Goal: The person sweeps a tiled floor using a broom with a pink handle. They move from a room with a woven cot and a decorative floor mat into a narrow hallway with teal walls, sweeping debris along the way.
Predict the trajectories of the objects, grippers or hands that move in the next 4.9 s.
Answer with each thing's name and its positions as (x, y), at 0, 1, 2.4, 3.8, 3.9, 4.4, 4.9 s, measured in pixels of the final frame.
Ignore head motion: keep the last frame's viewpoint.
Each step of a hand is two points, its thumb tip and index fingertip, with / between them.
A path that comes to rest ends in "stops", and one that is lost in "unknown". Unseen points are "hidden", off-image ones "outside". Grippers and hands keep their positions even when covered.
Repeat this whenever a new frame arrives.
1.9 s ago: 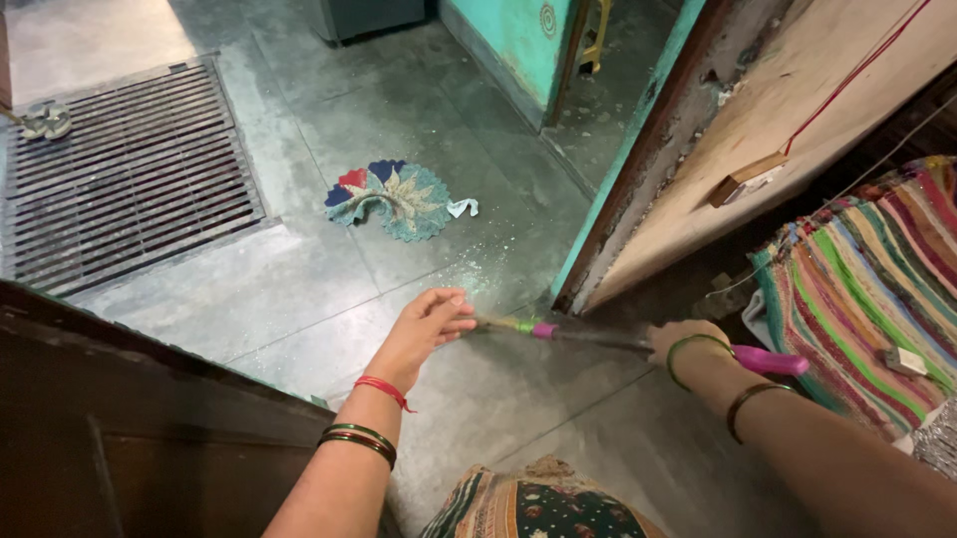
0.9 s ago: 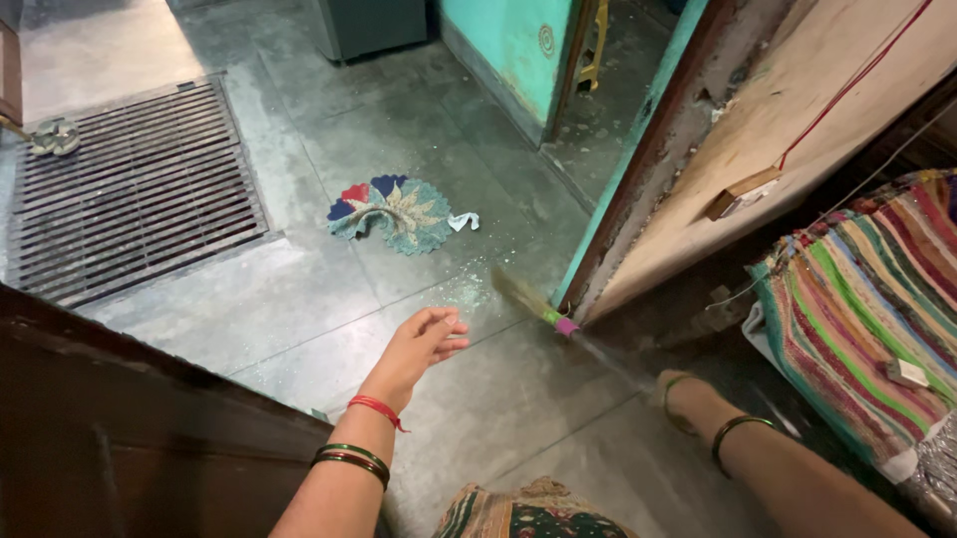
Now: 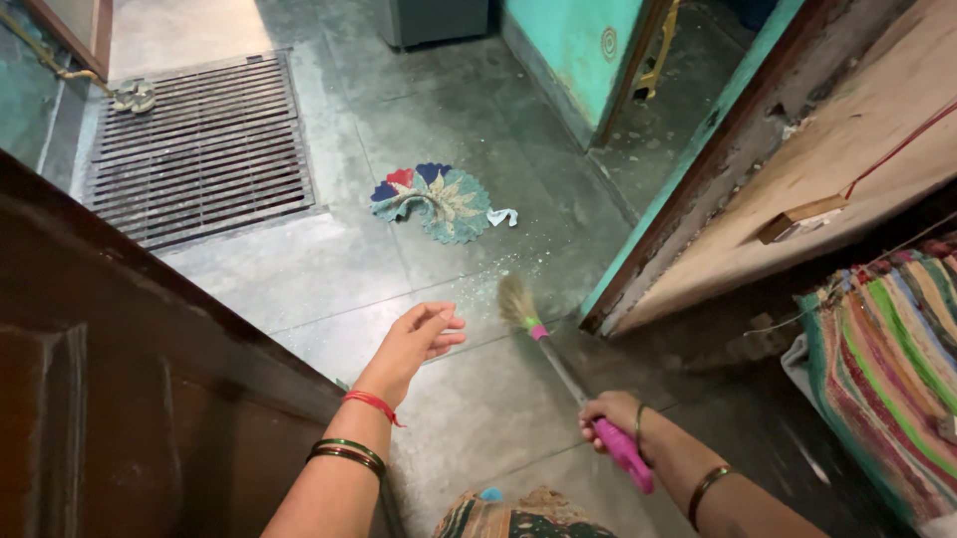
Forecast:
grass broom with pink handle: (558, 365) (525, 403) (516, 395) (429, 298) (404, 300) (241, 284) (128, 268)
left hand: (444, 314)/(453, 311) (435, 325)/(443, 323) (412, 310)/(420, 308) (301, 317)/(306, 314) (263, 321)/(271, 317) (123, 305)/(137, 302) outside
right hand: (582, 414)/(586, 422) (548, 441)/(551, 438) (599, 414)/(589, 395) (494, 279)/(480, 258) (471, 275)/(456, 254) (315, 254)/(305, 239) (182, 214)/(153, 209)

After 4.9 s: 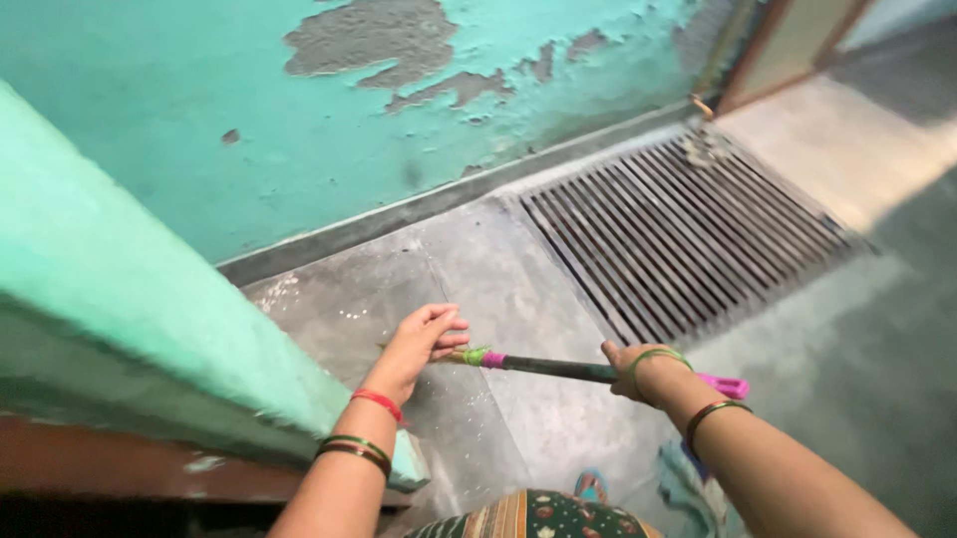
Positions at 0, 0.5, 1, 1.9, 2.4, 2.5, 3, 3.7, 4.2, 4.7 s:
grass broom with pink handle: (535, 365) (477, 269) (397, 238) (274, 218) (101, 263) (58, 271) outside outside outside outside
left hand: (449, 313)/(458, 312) (397, 270)/(403, 271) (324, 225)/(330, 228) (182, 241)/(186, 246) (35, 253)/(47, 260) outside outside outside outside outside
right hand: (615, 393)/(609, 354) (544, 262)/(533, 241) (447, 214)/(431, 198) (317, 194)/(314, 192) (147, 249)/(155, 246) (100, 260)/(110, 259) outside/(7, 273) outside outside outside

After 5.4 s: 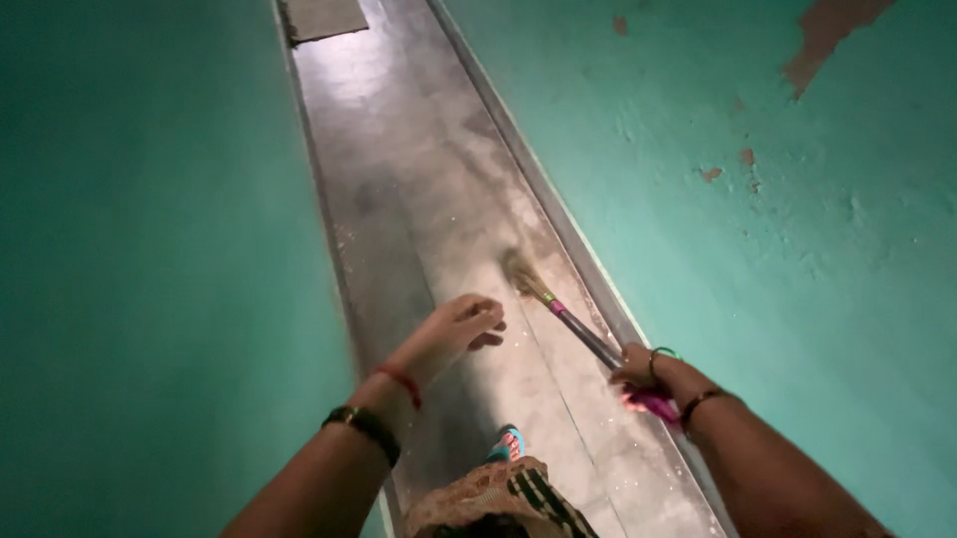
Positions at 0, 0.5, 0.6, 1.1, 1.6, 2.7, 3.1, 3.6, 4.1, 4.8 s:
grass broom with pink handle: (582, 332) (574, 381) (573, 384) (602, 392) (547, 461) outside outside outside outside outside
left hand: (496, 312)/(499, 315) (522, 313)/(525, 319) (533, 316)/(539, 321) (576, 347)/(581, 352) (585, 342)/(590, 355) (661, 405)/(666, 421) (719, 521)/outside outside outside outside
right hand: (608, 380)/(619, 381) (638, 411)/(631, 405) (635, 408)/(626, 399) (657, 405)/(685, 408) (604, 489)/(628, 486) outside outside outside outside outside

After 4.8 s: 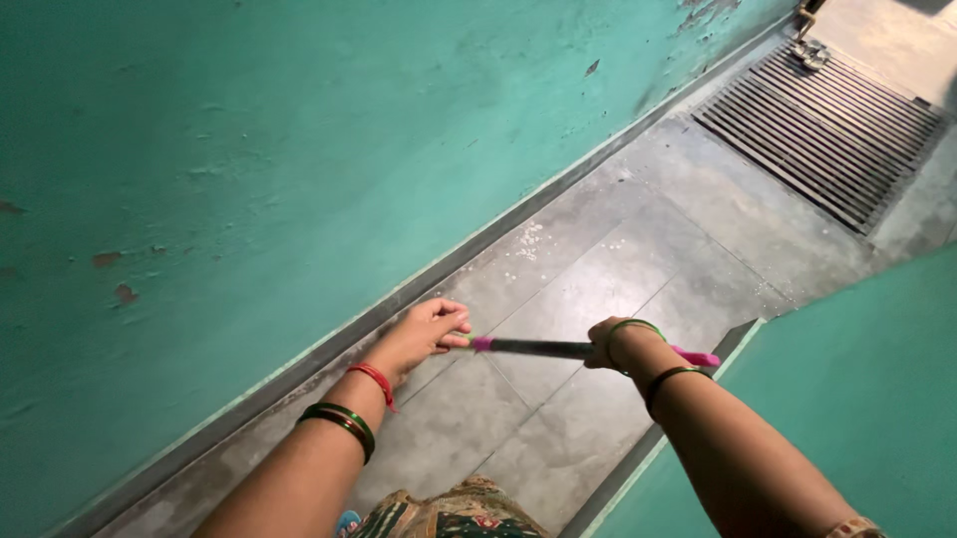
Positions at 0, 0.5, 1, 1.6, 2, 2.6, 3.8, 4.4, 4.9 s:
grass broom with pink handle: (526, 347) (610, 363) (556, 381) (587, 342) (601, 401) (629, 345) (494, 322) (428, 268) (454, 342)
left hand: (462, 311)/(465, 315) (472, 309)/(476, 314) (482, 314)/(485, 319) (478, 315)/(483, 318) (499, 315)/(500, 319) (564, 338)/(563, 340) (437, 296)/(433, 277) (384, 268)/(377, 251) (410, 314)/(412, 295)
right hand: (587, 365)/(599, 355) (670, 381)/(683, 374) (628, 401)/(636, 386) (645, 371)/(652, 362) (691, 399)/(695, 386) (689, 404)/(707, 416) (607, 360)/(607, 365) (594, 371)/(592, 376) (606, 366)/(603, 370)

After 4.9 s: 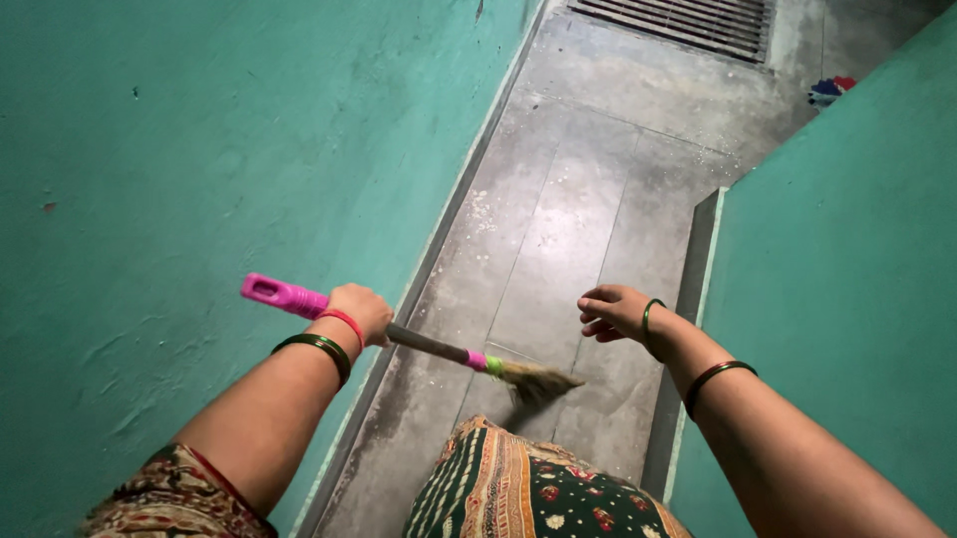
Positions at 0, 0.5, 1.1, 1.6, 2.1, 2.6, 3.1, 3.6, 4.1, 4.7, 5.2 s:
grass broom with pink handle: (437, 348) (468, 330) (477, 306) (556, 385) (512, 286) (524, 323) (605, 281) (549, 268) (586, 299) (580, 235) (591, 220)
left hand: (383, 345)/(374, 325) (409, 334)/(400, 320) (430, 308)/(426, 311) (512, 372)/(509, 352) (469, 299)/(455, 287) (486, 322)/(476, 308) (567, 301)/(542, 292) (520, 295)/(511, 295) (557, 311)/(536, 301) (604, 274)/(593, 273) (597, 231)/(594, 237)
right hand: (582, 300)/(578, 304) (607, 277)/(604, 280) (650, 279)/(644, 282) (656, 281)/(647, 285) (660, 270)/(651, 276) (634, 229)/(625, 234) (660, 208)/(647, 216) (695, 201)/(683, 209) (658, 228)/(651, 234) (596, 238)/(602, 275) (662, 240)/(645, 226)

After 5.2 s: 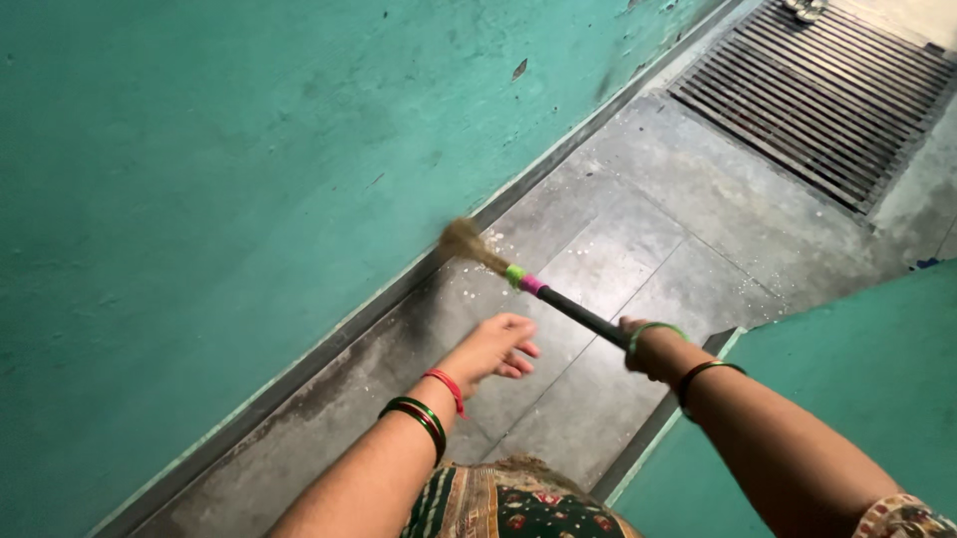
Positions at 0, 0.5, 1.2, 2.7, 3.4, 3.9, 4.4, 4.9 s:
grass broom with pink handle: (568, 308) (512, 395) (552, 347) (523, 334) (545, 384) (551, 398) (627, 417) (601, 464)
left hand: (530, 325)/(534, 329) (462, 314)/(466, 315) (413, 254)/(421, 256) (406, 211)/(416, 222) (447, 225)/(455, 236) (509, 241)/(513, 252) (551, 261)/(552, 271) (615, 276)/(613, 286)
right hand: (632, 362)/(625, 339) (561, 405)/(574, 395) (619, 370)/(609, 351) (551, 366)/(565, 361) (579, 447)/(579, 429) (589, 447)/(601, 439) (643, 480)/(659, 480) (639, 530)/(649, 528)

